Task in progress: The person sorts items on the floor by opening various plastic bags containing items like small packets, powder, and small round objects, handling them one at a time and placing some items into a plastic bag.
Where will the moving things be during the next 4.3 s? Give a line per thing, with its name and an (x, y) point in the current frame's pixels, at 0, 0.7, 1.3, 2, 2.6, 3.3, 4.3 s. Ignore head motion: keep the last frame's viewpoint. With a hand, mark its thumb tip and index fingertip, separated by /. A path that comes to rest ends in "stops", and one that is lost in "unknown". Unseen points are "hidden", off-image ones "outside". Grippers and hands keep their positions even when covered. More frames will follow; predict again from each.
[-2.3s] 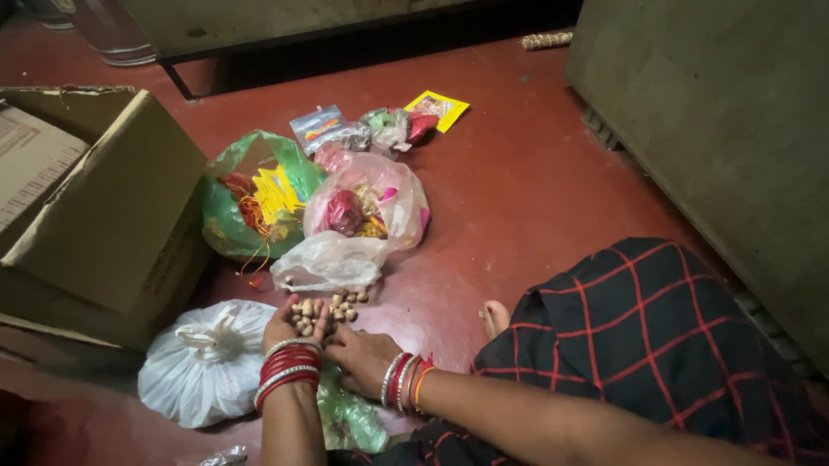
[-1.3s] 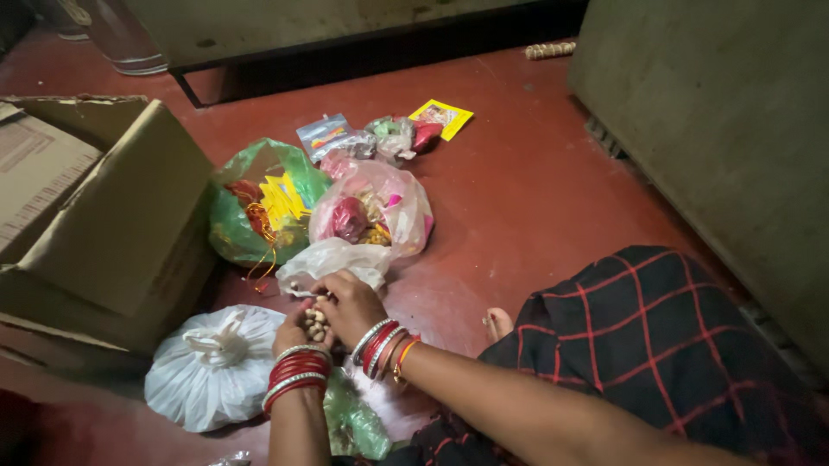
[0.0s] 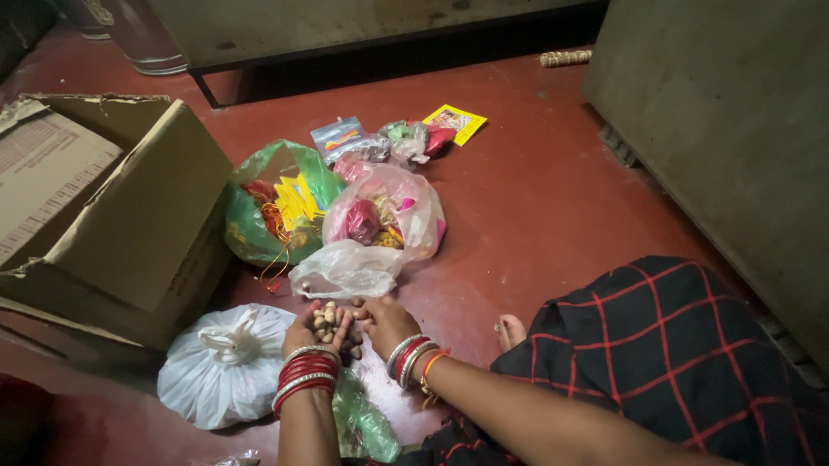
right hand: (366, 323)/(360, 311) (335, 322)/(338, 312) (398, 329)/(404, 324) (391, 419)/(395, 423) (364, 329)/(349, 319) (330, 331)/(323, 322) (355, 315)/(344, 307)

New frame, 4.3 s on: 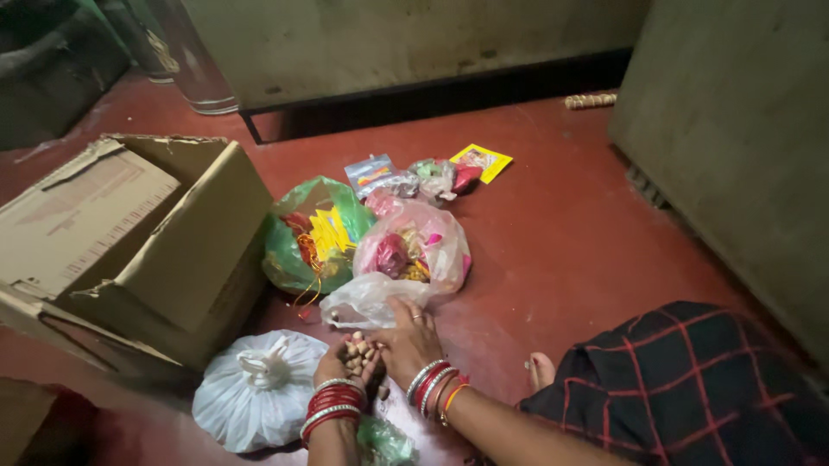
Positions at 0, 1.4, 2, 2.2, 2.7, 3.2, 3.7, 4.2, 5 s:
handful of small round brown nuts: (359, 353) (351, 340) (351, 330) (352, 334) (345, 339) (351, 336) stops
left hand: (344, 339)/(352, 335) (317, 325)/(340, 313) (328, 318)/(347, 312) (328, 324)/(343, 316) (324, 330)/(339, 318) (329, 331)/(341, 320) (330, 328)/(343, 317) (331, 326)/(348, 315) (335, 322)/(349, 317)
right hand: (382, 347)/(372, 338) (360, 350)/(363, 316) (367, 339)/(368, 311) (375, 341)/(364, 312) (364, 341)/(359, 325) (375, 325)/(372, 318) (372, 324)/(366, 319) (384, 311)/(383, 303) (370, 333)/(367, 324)

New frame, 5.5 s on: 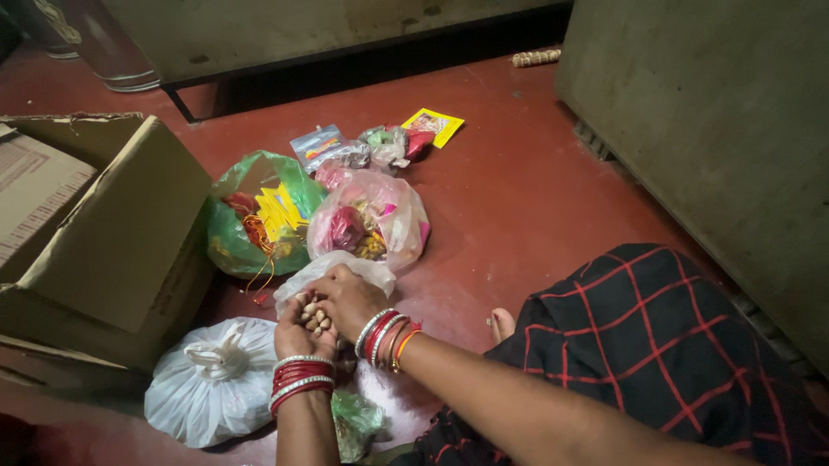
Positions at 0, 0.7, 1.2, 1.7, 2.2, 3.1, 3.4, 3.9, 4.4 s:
right hand: (321, 302)/(313, 290) (328, 296)/(330, 280) (318, 316)/(315, 307) (324, 302)/(322, 299) (327, 308)/(325, 297) (340, 287)/(340, 285) (331, 296)/(330, 292) (347, 287)/(346, 284) (360, 280)/(353, 276)

